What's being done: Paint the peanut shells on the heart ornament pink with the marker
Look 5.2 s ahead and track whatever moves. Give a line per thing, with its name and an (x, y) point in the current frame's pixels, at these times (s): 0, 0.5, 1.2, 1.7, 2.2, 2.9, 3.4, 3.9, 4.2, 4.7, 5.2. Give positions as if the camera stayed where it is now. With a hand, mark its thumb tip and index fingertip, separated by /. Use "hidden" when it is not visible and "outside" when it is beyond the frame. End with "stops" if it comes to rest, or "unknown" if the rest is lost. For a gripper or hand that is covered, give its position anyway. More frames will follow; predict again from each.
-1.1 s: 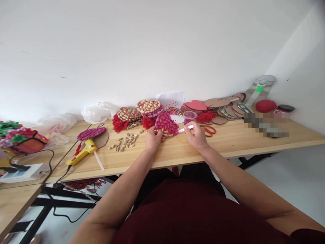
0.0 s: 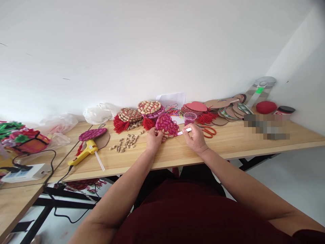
pink peanut-shell heart ornament: (167, 126) (166, 125) (169, 113) (172, 109) (172, 111) stops
white marker with pink tip: (185, 131) (196, 120) (196, 107) (193, 111) (191, 114) (194, 112) (196, 108) (198, 103) (194, 105) stops
left hand: (163, 131)/(161, 130) (162, 129)/(160, 129) (164, 118)/(162, 119) (170, 111)/(166, 114) (167, 115)/(165, 117) stops
right hand: (184, 129)/(185, 130) (196, 117)/(196, 119) (194, 105)/(197, 108) (191, 111)/(193, 113) (190, 114)/(191, 115) (192, 111)/(194, 113) (194, 108)/(195, 110) (198, 101)/(197, 103) (193, 106)/(192, 106) stops

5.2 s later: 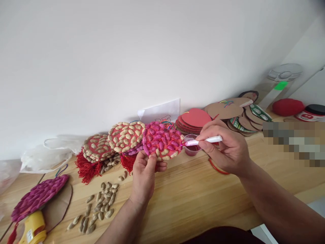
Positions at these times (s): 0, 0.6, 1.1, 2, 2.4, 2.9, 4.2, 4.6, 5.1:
white marker with pink tip: (203, 141) (208, 133) (209, 133) (209, 134) (211, 133) (208, 137) (212, 135) (213, 138) (210, 141)
right hand: (200, 143)/(199, 142) (207, 134)/(204, 134) (207, 133)/(205, 133) (209, 132)/(206, 133) (210, 131)/(208, 132) (210, 134)/(208, 135) (211, 135)/(209, 136) (212, 139)/(210, 138) (208, 143)/(205, 144)

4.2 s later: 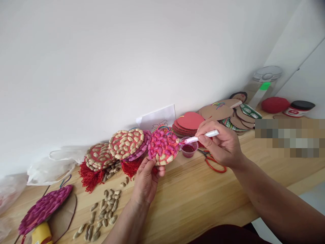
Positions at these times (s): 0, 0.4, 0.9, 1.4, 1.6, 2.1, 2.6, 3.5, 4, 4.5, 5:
white marker with pink tip: (201, 137) (201, 139) (199, 142) (200, 144) (201, 143) (199, 145) (200, 145) (202, 146) (202, 142) (202, 138) (202, 137)
right hand: (200, 137)/(198, 138) (201, 140)/(198, 139) (198, 144)/(195, 145) (198, 146)/(195, 145) (198, 146)/(196, 144) (197, 147)/(193, 146) (196, 147)/(194, 147) (200, 147)/(198, 146) (201, 142)/(199, 142) (203, 137)/(201, 138) (203, 136)/(201, 137)

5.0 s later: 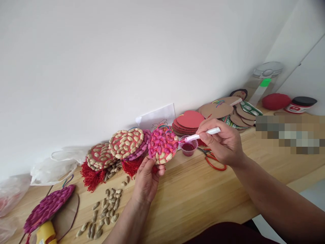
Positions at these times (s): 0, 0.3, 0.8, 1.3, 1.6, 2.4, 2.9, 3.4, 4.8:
white marker with pink tip: (201, 135) (199, 140) (198, 139) (198, 141) (195, 149) (193, 151) (192, 154) (194, 149) (193, 150)
right hand: (202, 134)/(199, 135) (199, 141)/(197, 141) (198, 139)/(196, 139) (198, 143)/(195, 143) (193, 151)/(191, 150) (190, 152)/(189, 153) (189, 154)/(188, 156) (191, 150)/(190, 151) (191, 151)/(189, 152)

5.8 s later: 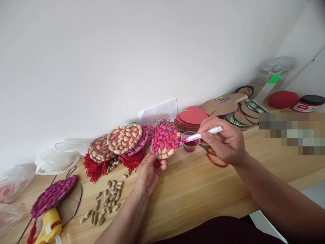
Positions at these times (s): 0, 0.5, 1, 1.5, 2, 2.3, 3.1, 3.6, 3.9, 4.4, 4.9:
pink peanut-shell heart ornament: (166, 142) (165, 142) (165, 141) (163, 140) (160, 138) (158, 136) (159, 137) stops
white marker with pink tip: (203, 134) (201, 136) (205, 132) (203, 131) (204, 132) (199, 133) (194, 136) (193, 136) (197, 133) (203, 130) (194, 138)
left hand: (158, 152)/(158, 153) (158, 152)/(158, 152) (159, 151)/(157, 152) (158, 150)/(155, 151) (154, 148)/(150, 149) stops
right hand: (202, 133)/(200, 135) (201, 136)/(199, 135) (204, 131)/(201, 132) (202, 131)/(200, 131) (202, 132)/(200, 133) (195, 132)/(197, 135) (191, 134)/(192, 136) (191, 135)/(192, 137) (194, 131)/(195, 134) (201, 129)/(200, 129) (192, 139)/(192, 140)

